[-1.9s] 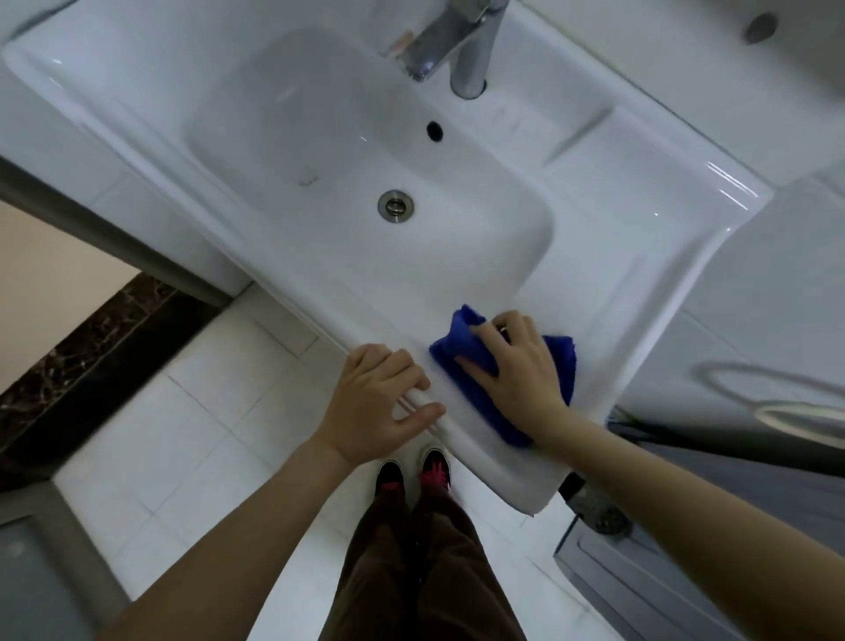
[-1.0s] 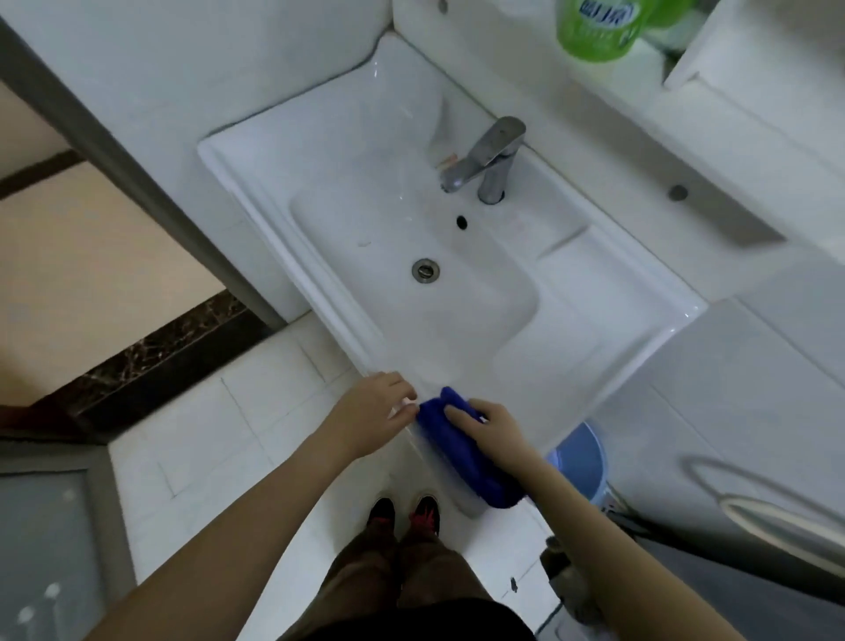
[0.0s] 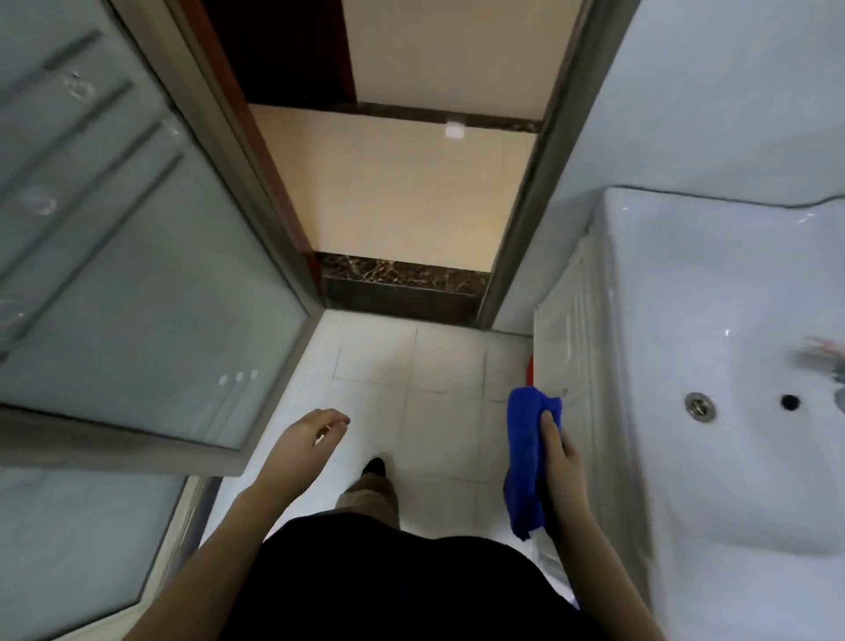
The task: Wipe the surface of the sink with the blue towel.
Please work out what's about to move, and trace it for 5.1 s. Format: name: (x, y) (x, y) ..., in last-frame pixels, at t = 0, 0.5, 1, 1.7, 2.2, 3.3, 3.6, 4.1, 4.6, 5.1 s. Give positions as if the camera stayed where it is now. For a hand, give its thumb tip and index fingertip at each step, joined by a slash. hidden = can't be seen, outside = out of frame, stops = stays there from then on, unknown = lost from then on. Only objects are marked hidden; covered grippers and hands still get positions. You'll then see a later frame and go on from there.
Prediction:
blue towel: (528, 459) (504, 348) (570, 260) (686, 314) (676, 366) (784, 328) (787, 329) (787, 370) (794, 317) (784, 341)
left hand: (343, 425)/(353, 427) (347, 276)/(355, 283) (475, 186)/(481, 194) (665, 245)/(679, 252) (688, 264)/(708, 267) stops
right hand: (540, 414)/(524, 439) (525, 310)/(509, 325) (601, 234)/(581, 245) (731, 318)/(702, 317) (704, 351)/(703, 371) (803, 316)/(822, 331) (807, 312)/(811, 328) (818, 365)/(806, 380) (829, 308)/(821, 319) (807, 332)/(809, 349)

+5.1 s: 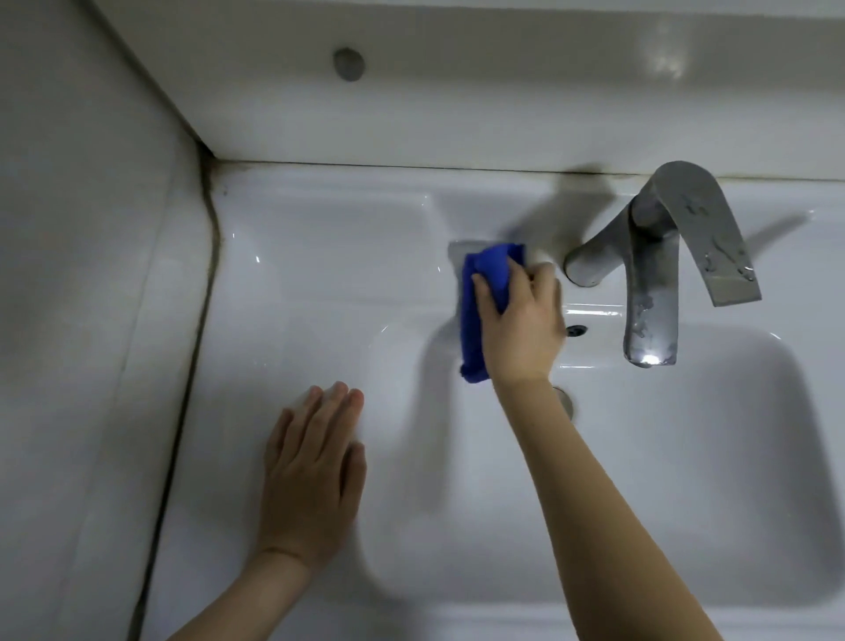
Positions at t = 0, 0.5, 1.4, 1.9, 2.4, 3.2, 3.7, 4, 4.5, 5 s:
blue towel: (496, 309) (533, 301) (473, 298) (471, 307) (441, 282) (499, 505) (688, 629) (774, 521) (709, 299) (679, 298)
left hand: (352, 441)/(353, 394) (352, 441)/(352, 394) (350, 441)/(350, 394) (350, 440)/(350, 393) (349, 439)/(350, 394) (351, 443)/(350, 398) (402, 470)/(410, 445) (538, 440)/(522, 394) (537, 312)/(519, 275) (531, 309)/(519, 273)
right hand: (487, 280)/(508, 278) (528, 263)/(547, 280) (460, 265)/(480, 270) (454, 284)/(473, 277) (447, 229)/(449, 255) (501, 445)/(512, 476) (709, 553)/(709, 571) (790, 457)/(786, 464) (696, 259)/(705, 255) (665, 264)/(671, 272)

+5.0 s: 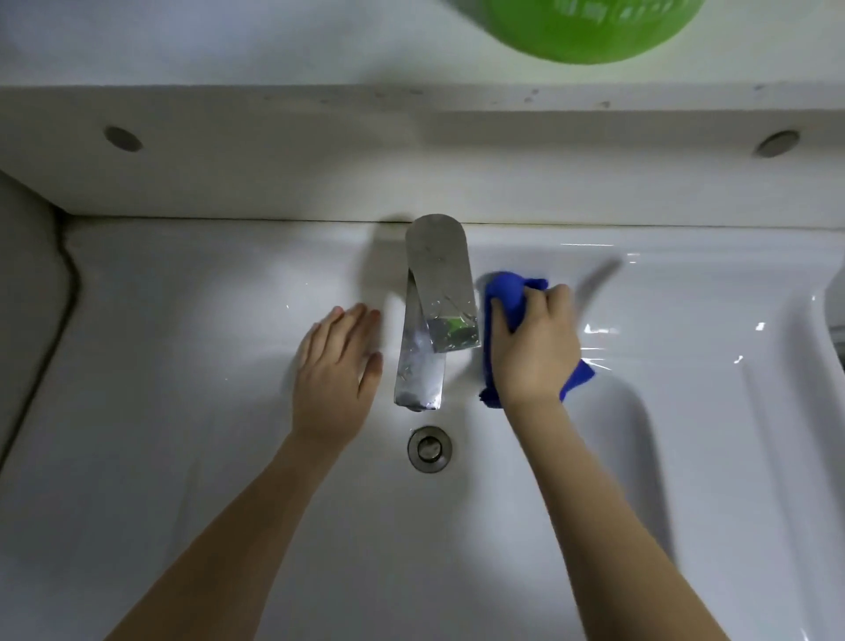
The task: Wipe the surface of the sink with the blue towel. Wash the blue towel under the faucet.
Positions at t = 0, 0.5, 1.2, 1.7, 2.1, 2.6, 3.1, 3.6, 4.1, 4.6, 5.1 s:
blue towel: (524, 338) (504, 351) (595, 352) (521, 352) (487, 348) (521, 356) (537, 358) (506, 342) (499, 364) (636, 582) (648, 629)
left hand: (371, 349)/(371, 314) (375, 342)/(374, 312) (370, 346)/(372, 313) (372, 348)/(372, 311) (372, 349)/(369, 309) (371, 350)/(370, 310) (371, 351)/(370, 312) (372, 352)/(371, 314) (370, 355)/(371, 315) (361, 376)/(366, 359) (456, 324)/(460, 331)
right hand: (505, 305)/(519, 312) (473, 329)/(490, 321) (591, 337)/(613, 316) (498, 325)/(513, 315) (471, 318)/(487, 316) (509, 329)/(524, 318) (527, 333)/(545, 322) (483, 317)/(495, 311) (481, 340)/(495, 327) (657, 483)/(662, 515) (675, 520)/(699, 591)

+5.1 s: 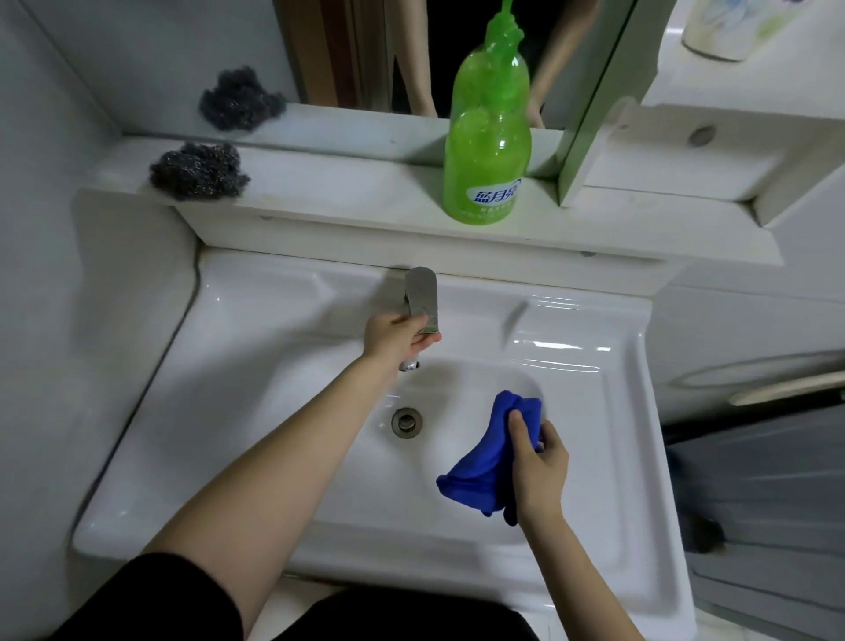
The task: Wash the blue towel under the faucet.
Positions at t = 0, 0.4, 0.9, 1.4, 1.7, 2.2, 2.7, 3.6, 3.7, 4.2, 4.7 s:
blue towel: (496, 460) (488, 455) (398, 426) (376, 423) (374, 429) (379, 420) (387, 424) (381, 435) (395, 446) (377, 448) (385, 434)
left hand: (424, 321)/(427, 327) (424, 304)/(426, 313) (343, 368)/(353, 373) (384, 389)/(395, 399) (385, 393)/(372, 398) (354, 400)/(369, 397) (393, 384)/(402, 403) (386, 394)/(393, 408) (393, 401)/(399, 413) (380, 396)/(388, 407) (356, 395)/(356, 420)
right hand: (514, 414)/(518, 441) (498, 410)/(499, 426) (410, 383)/(407, 393) (390, 382)/(389, 399) (381, 395)/(378, 416) (413, 403)/(405, 412) (384, 395)/(388, 419) (387, 399)/(385, 426) (403, 391)/(402, 408) (382, 404)/(383, 428) (405, 395)/(403, 418)

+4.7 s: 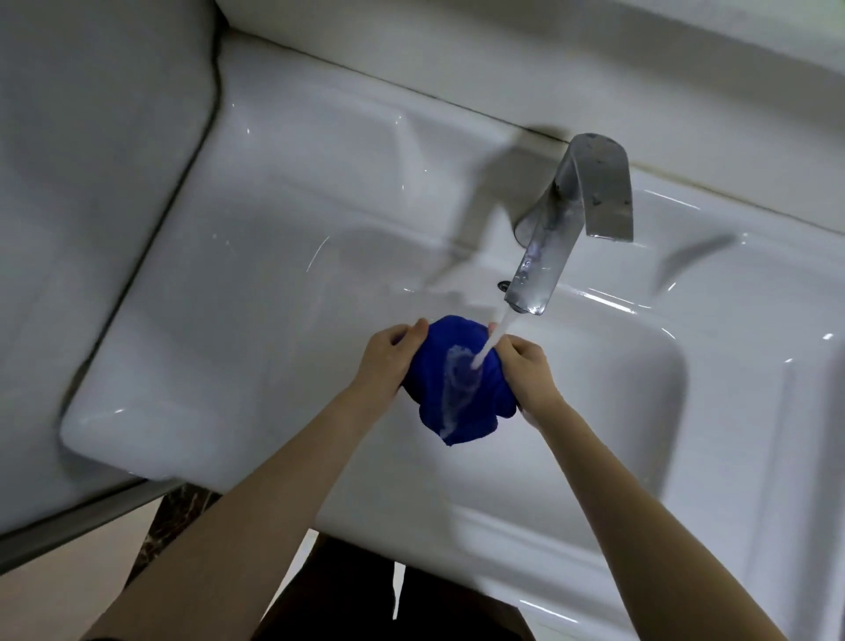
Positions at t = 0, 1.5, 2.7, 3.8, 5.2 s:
blue towel: (457, 377) (474, 386) (509, 362) (432, 385) (534, 421)
left hand: (428, 318)/(422, 351) (476, 328)/(484, 352) (485, 308)/(481, 322) (426, 324)/(437, 328) (399, 391)/(525, 315)
right hand: (493, 330)/(480, 358) (486, 320)/(483, 356) (564, 322)/(556, 363) (611, 305)/(627, 260) (520, 472)/(473, 421)

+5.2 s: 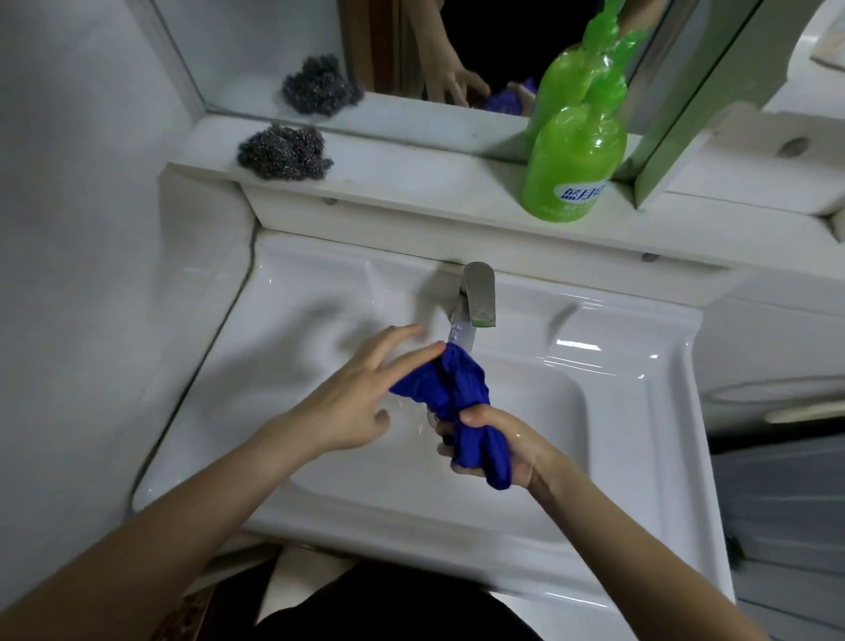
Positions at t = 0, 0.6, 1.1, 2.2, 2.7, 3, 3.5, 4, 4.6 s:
blue towel: (459, 403) (457, 444) (439, 422) (474, 443) (457, 451) (454, 429) (443, 443) (446, 418) (426, 434)
left hand: (385, 402)/(440, 344) (414, 418)/(437, 404) (437, 458)/(422, 444) (461, 457)/(486, 404) (423, 425)/(438, 411) (412, 420)/(421, 416) (469, 468)/(456, 465) (421, 440)/(442, 379) (410, 409)/(390, 360)
right hand: (453, 423)/(431, 417) (429, 464)/(441, 458) (457, 432)/(451, 401) (456, 465)/(448, 490) (437, 473)/(436, 471) (448, 460)/(458, 449) (462, 422)/(442, 397) (442, 452)/(452, 426) (438, 443)/(449, 405)

